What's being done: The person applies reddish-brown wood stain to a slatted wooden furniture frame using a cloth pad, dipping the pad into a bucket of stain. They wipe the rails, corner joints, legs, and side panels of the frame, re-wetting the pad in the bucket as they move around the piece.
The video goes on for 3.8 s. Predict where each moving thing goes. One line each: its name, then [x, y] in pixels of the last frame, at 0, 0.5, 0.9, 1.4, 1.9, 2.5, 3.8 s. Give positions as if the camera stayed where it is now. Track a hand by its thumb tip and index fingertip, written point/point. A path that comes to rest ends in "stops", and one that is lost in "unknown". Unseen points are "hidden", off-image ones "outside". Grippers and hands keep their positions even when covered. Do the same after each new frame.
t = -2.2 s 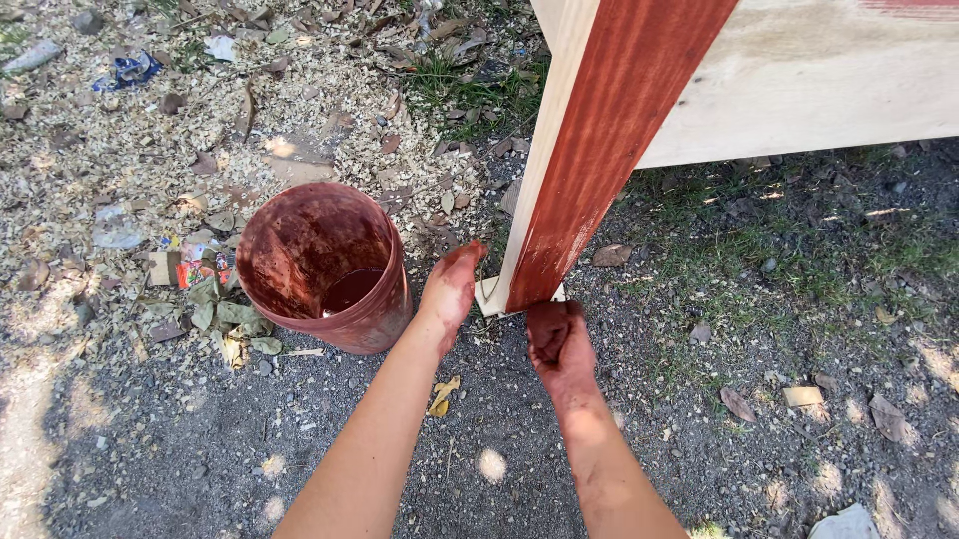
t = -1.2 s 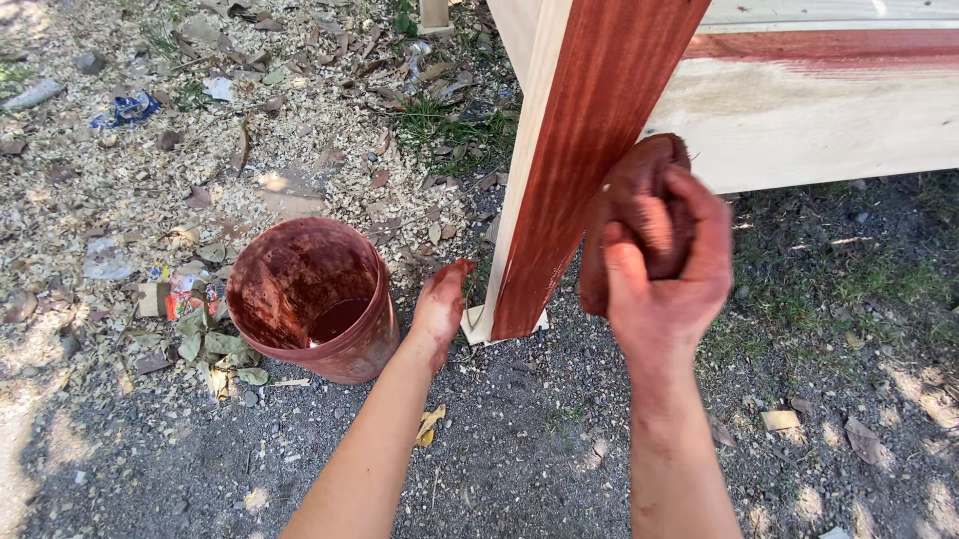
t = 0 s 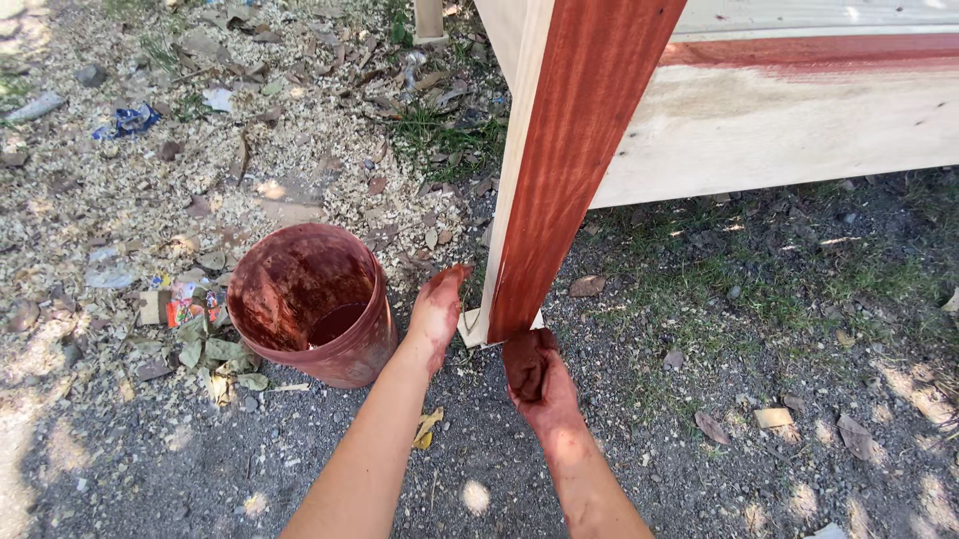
stain-soaked cloth pad: [526, 361] [534, 272] [521, 229] [493, 356] [525, 374] [536, 318] [487, 371]
left hand: [458, 270]/[473, 270] [448, 262]/[462, 258] [435, 263]/[449, 259] [431, 270]/[448, 270] [432, 267]/[450, 272] [444, 267]/[459, 268] [454, 287]/[460, 290]
right hand: [544, 345]/[540, 338] [557, 249]/[572, 226] [494, 272]/[494, 221] [493, 380]/[484, 347] [541, 349]/[526, 345] [554, 297]/[544, 279] [509, 352]/[481, 356]

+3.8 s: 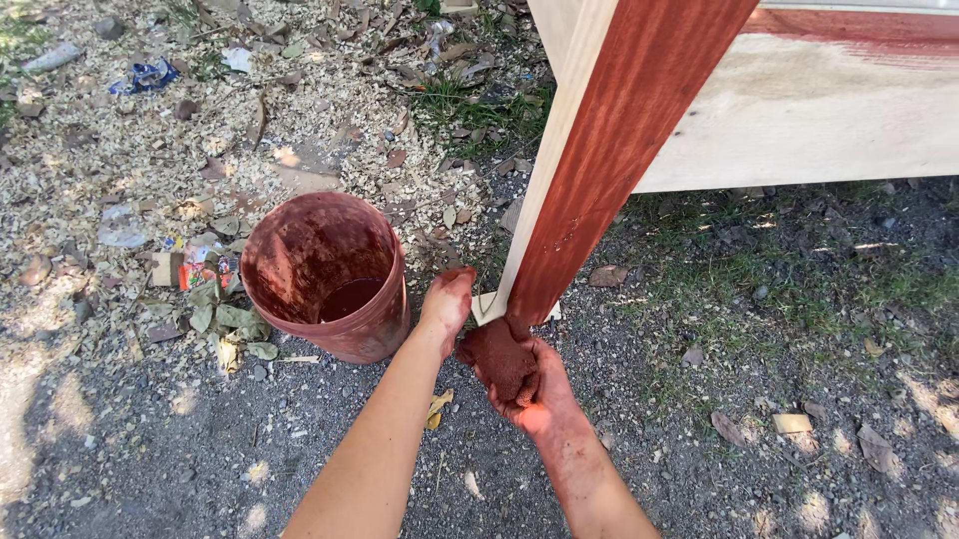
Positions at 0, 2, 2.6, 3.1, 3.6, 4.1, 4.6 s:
stain-soaked cloth pad: [499, 358] hidden outside [424, 189] [394, 146] [427, 154] [409, 163]
left hand: [471, 270]/[476, 273] outside outside [386, 122]/[408, 82] [356, 174]/[365, 157] [386, 131]/[374, 108] [357, 203]/[355, 171]

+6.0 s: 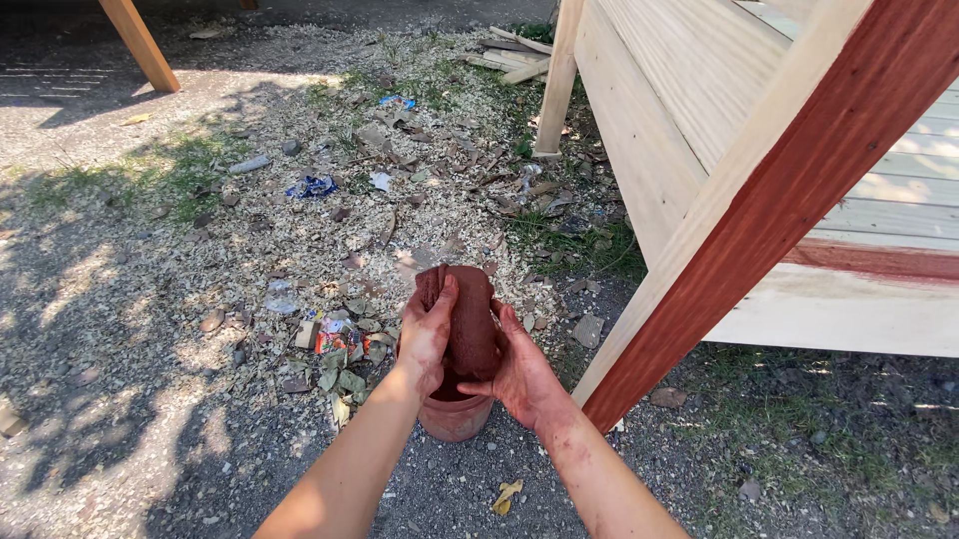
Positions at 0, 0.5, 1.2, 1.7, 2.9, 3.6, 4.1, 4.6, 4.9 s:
stain-soaked cloth pad: [466, 320] [471, 341] [464, 320] [475, 369] [499, 401] [510, 437] outside [505, 201] [501, 44]
plastic stain bucket: [453, 395] [453, 395] [453, 395] [447, 376] [483, 405] [510, 344] [556, 395] stops
left hand: [448, 279]/[453, 277] [444, 287]/[460, 300] [459, 296]/[460, 289] [474, 365]/[452, 346] [479, 409]/[479, 388] [491, 445]/[488, 409] outside/[522, 514] [444, 180]/[441, 178] outside
right hand: [508, 312]/[480, 302] [494, 313]/[472, 322] [494, 342]/[496, 319] [504, 411]/[492, 389] [516, 419]/[532, 396] [561, 508]/[560, 457] outside [609, 144]/[548, 191] [606, 42]/[547, 90]

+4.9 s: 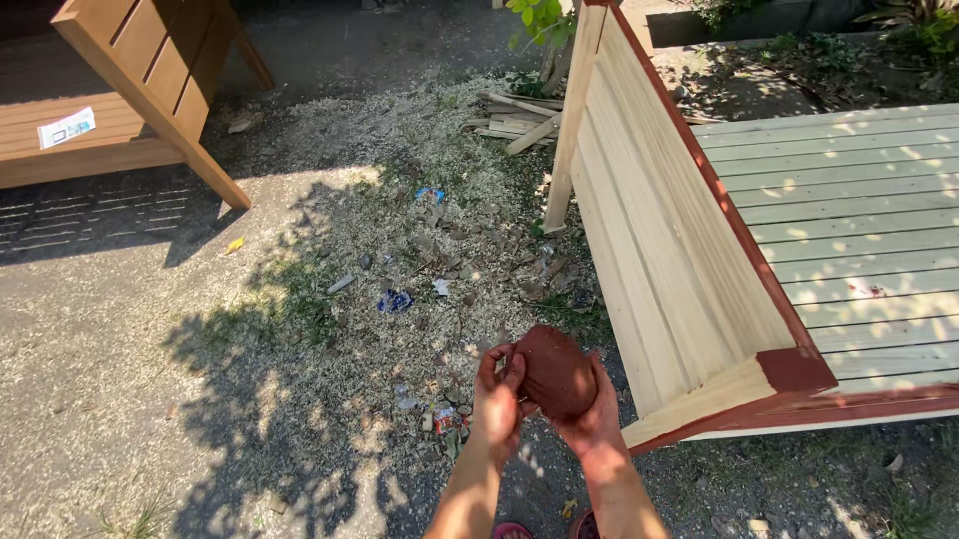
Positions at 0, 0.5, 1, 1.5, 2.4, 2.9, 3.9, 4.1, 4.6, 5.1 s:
stain-soaked cloth pad: [553, 371] [588, 310] [601, 333] [547, 393] outside outside outside outside outside outside
left hand: [516, 357]/[516, 350] [569, 266]/[569, 267] [602, 296]/[605, 289] [598, 346]/[597, 340] outside outside outside outside outside outside
right hand: [598, 357]/[570, 352] [621, 301]/[566, 278] [640, 345]/[625, 322] [558, 420]/[573, 403] outside outside outside outside outside outside

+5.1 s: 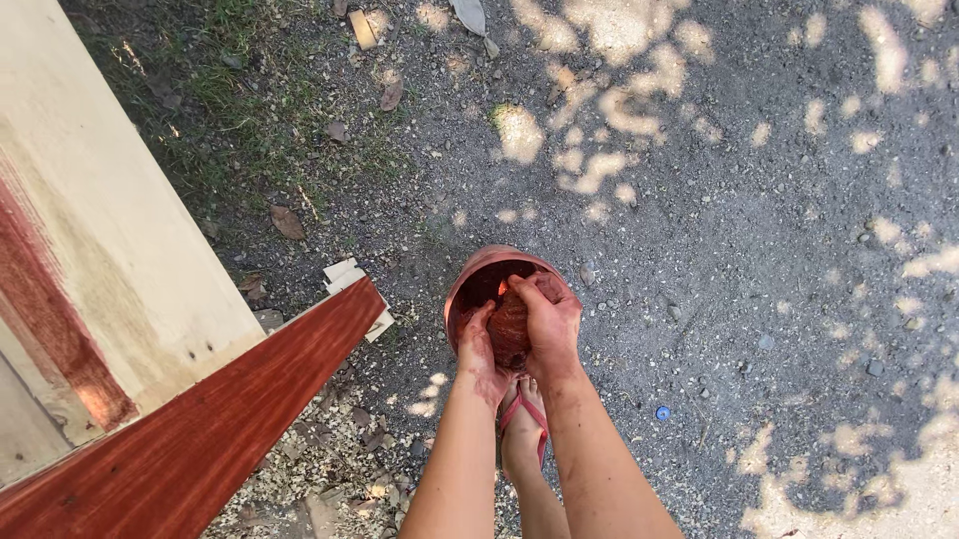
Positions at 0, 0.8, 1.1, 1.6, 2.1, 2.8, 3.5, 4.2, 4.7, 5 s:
stain-soaked cloth pad: [509, 325] [512, 314] [507, 314] [502, 313] [520, 308] [483, 389] [355, 417] [410, 345] outside outside
left hand: [488, 300]/[506, 291] [489, 297]/[479, 295] [464, 295]/[459, 296] [500, 300]/[529, 296] [495, 290]/[527, 303] [454, 403]/[445, 346] [281, 386]/[339, 379] [98, 355]/[20, 306] [19, 317]/outside [5, 324]/outside
right hand: [512, 274]/[516, 276] [501, 275]/[513, 288] [497, 293]/[514, 281] [483, 320]/[503, 306] [517, 293]/[531, 289] [533, 353]/[518, 342] [398, 374]/[372, 372] [429, 360]/[407, 284] outside unknown

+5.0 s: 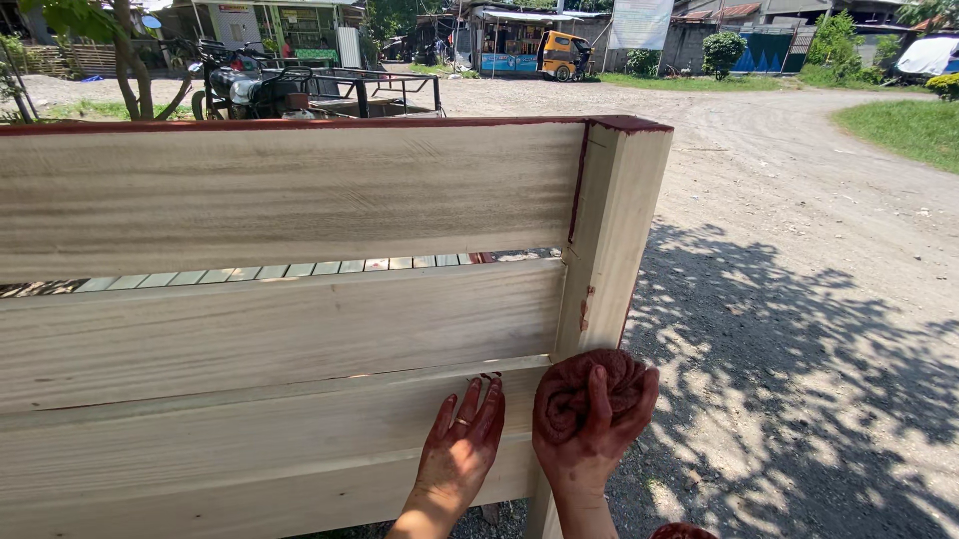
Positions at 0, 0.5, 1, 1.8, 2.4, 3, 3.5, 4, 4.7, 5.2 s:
stain-soaked cloth pad: [587, 395] [629, 165] [612, 362] [682, 89] [645, 262] [589, 448] outside [650, 351] outside outside
left hand: [483, 433]/[498, 392] [490, 414]/[498, 383] [508, 412]/[511, 390] [516, 387]/[515, 364] [510, 402]/[513, 369] [490, 501]/[518, 463] outside outside outside outside
right hand: [545, 391]/[599, 365] [583, 177]/[642, 113] [578, 381]/[623, 344] [644, 120]/[700, 51] [578, 276]/[683, 213] [546, 449]/[576, 426] outside [623, 340]/[687, 323] outside outside

